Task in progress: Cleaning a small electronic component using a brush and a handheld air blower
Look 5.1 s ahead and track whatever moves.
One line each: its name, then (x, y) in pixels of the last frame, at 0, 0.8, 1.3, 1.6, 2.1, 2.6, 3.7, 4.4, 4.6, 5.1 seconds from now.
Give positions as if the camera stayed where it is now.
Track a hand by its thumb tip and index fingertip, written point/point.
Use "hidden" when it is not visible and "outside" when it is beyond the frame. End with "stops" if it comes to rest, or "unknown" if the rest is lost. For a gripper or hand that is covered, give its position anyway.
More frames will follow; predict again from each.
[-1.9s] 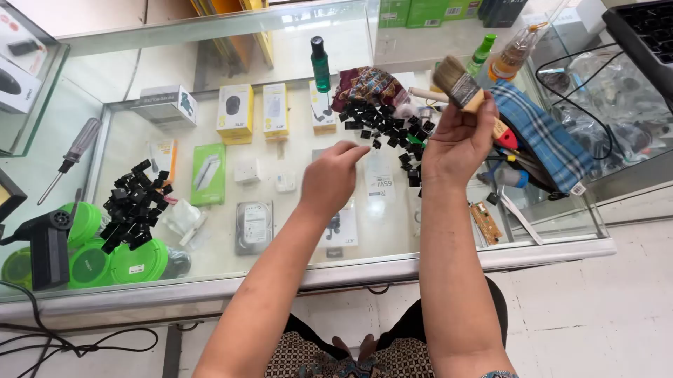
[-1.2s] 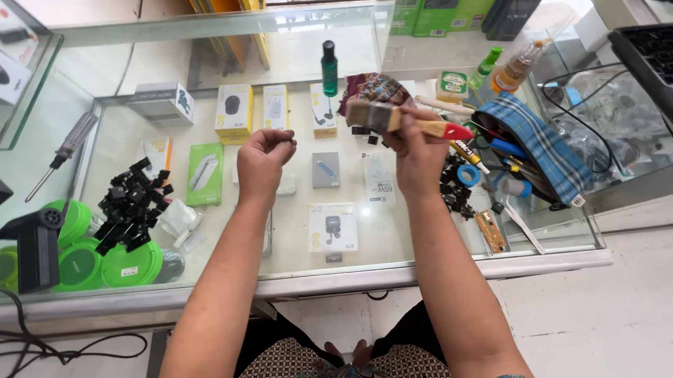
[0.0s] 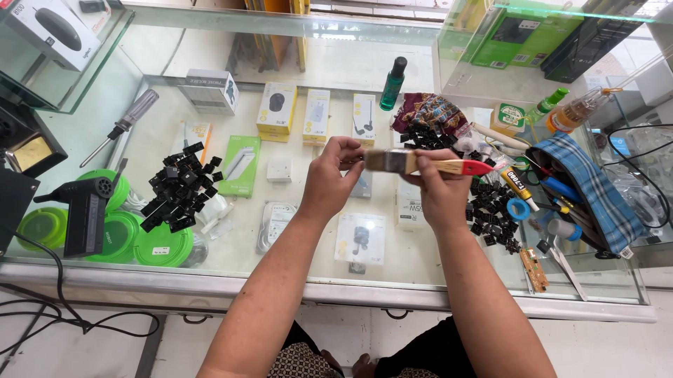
left hand: (362, 164)/(357, 144) (362, 165)/(357, 152) (354, 157)/(359, 139) (362, 159)/(361, 153) (364, 165)/(359, 140) (366, 163)/(363, 146) (369, 167)/(367, 154) (367, 165)/(366, 153) (362, 161)/(362, 149) (366, 164)/(365, 147)

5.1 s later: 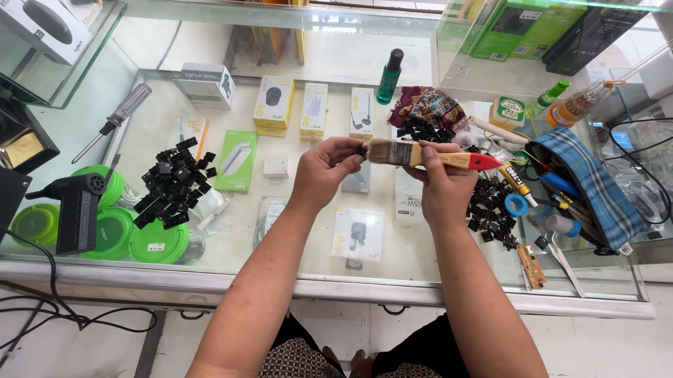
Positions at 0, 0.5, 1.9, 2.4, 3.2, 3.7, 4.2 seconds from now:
wooden paintbrush with red tip: (433, 156) (430, 155) (420, 158) (431, 149) (433, 156) (544, 151) (530, 148)
small black keycap: (363, 151) (372, 162) (364, 156) (375, 175) hidden hidden hidden
left hand: (361, 158)/(361, 142) (365, 165)/(372, 153) (361, 161)/(364, 148) (374, 180)/(377, 167) (159, 157)/(169, 153) (320, 161)/(328, 145) (423, 162)/(423, 150)
right hand: (429, 147)/(426, 144) (427, 144)/(425, 146) (417, 147)/(414, 149) (431, 139)/(428, 140) (424, 144)/(424, 148) (555, 145)/(552, 148) (537, 141)/(534, 138)

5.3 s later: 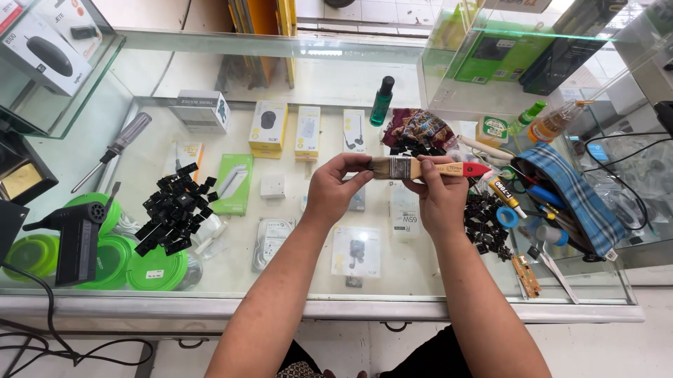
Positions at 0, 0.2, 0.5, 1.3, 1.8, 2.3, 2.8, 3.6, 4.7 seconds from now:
small black keycap: (371, 166) (372, 169) (374, 173) (370, 169) (364, 167) (364, 165) (367, 175) (377, 186) (368, 170)
left hand: (370, 174)/(368, 158) (371, 176)/(371, 159) (374, 180)/(375, 164) (374, 178)/(372, 159) (365, 169)/(367, 156) (364, 165)/(367, 154) (367, 175)/(371, 163) (375, 192)/(381, 179) (367, 178)/(372, 159)
right hand: (428, 160)/(422, 159) (433, 159)/(427, 159) (432, 158)/(427, 159) (429, 159)/(423, 156) (417, 165)/(413, 161) (414, 166)/(410, 164) (422, 164)/(417, 160) (430, 163)/(423, 161) (433, 160)/(425, 158)

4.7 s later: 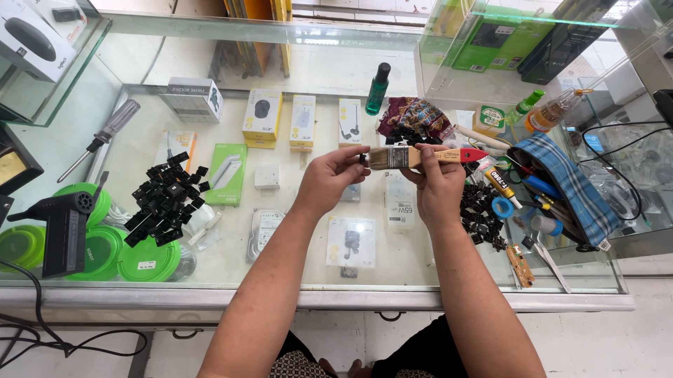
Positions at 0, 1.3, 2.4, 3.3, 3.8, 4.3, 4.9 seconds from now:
left hand: (362, 168)/(367, 148) (369, 173)/(369, 167) (365, 173)/(369, 170) (364, 170)/(368, 168) (358, 156)/(361, 154) (366, 172)/(370, 170) (364, 172)/(361, 157)
right hand: (429, 149)/(421, 147) (423, 152)/(414, 150) (418, 154)/(410, 151) (419, 152)/(411, 151) (417, 155)/(408, 154) (422, 152)/(412, 152) (425, 146)/(418, 147)

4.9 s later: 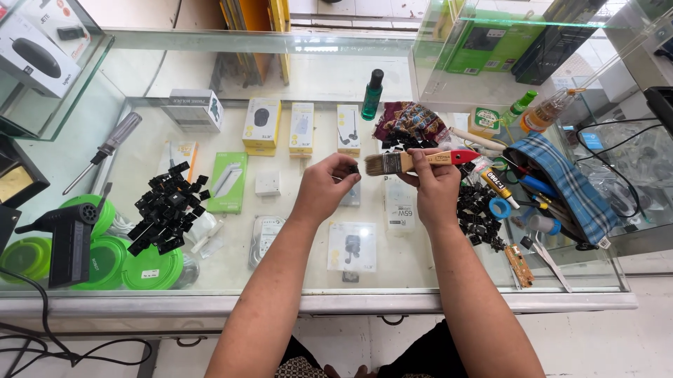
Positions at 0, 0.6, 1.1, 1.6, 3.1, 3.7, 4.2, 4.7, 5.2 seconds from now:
wooden paintbrush with red tip: (422, 161) (411, 165) (417, 161) (421, 160) (421, 163) (427, 162) (439, 162) (518, 159) (508, 157)
small black keycap: (354, 169) (351, 172) (358, 169) (360, 166) (364, 176) (153, 193) hidden hidden hidden
left hand: (360, 177)/(356, 163) (357, 178)/(362, 166) (358, 174)/(361, 159) (358, 172)/(359, 158) (362, 180)/(363, 173) (158, 197)/(155, 188) (200, 191)/(193, 171) (400, 189)/(406, 173) (413, 171)/(415, 166)
right hand: (419, 151)/(412, 152) (405, 157)/(399, 156) (412, 153)/(406, 152) (423, 151)/(414, 151) (422, 153)/(420, 157) (419, 153)/(417, 158) (431, 151)/(430, 152) (526, 152)/(522, 153) (517, 151)/(507, 146)

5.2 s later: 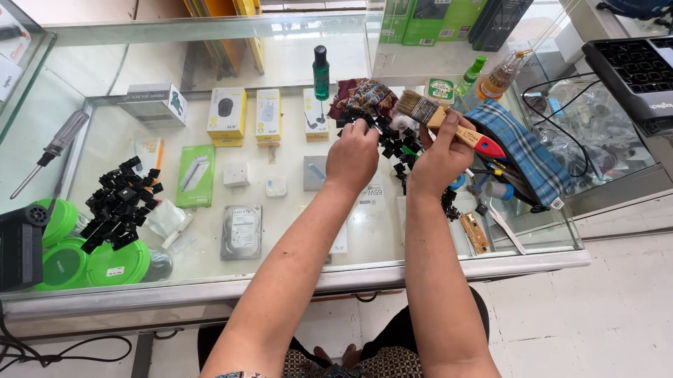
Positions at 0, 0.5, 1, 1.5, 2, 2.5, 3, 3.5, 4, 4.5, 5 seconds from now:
wooden paintbrush with red tip: (449, 123) (358, 142) (337, 117) (343, 129) (349, 125) (342, 135) (338, 140) (343, 140) (344, 136) (336, 138) (342, 133)
small black keycap: hidden (268, 129) (273, 137) (288, 143) (287, 144) (282, 143) stops
left hand: (369, 148)/(370, 142) (271, 134)/(271, 124) (274, 141)/(272, 118) (292, 149)/(288, 134) (288, 151)/(286, 136) (286, 149)/(285, 138) stops
right hand: (455, 117)/(448, 112) (344, 137)/(345, 136) (336, 106)/(330, 108) (337, 119)/(333, 121) (338, 120)/(335, 116) (335, 134)/(330, 129) (328, 144)/(323, 141) (339, 143)/(333, 139) (333, 139)/(326, 135) (327, 139)/(320, 134) (331, 131)/(325, 125)

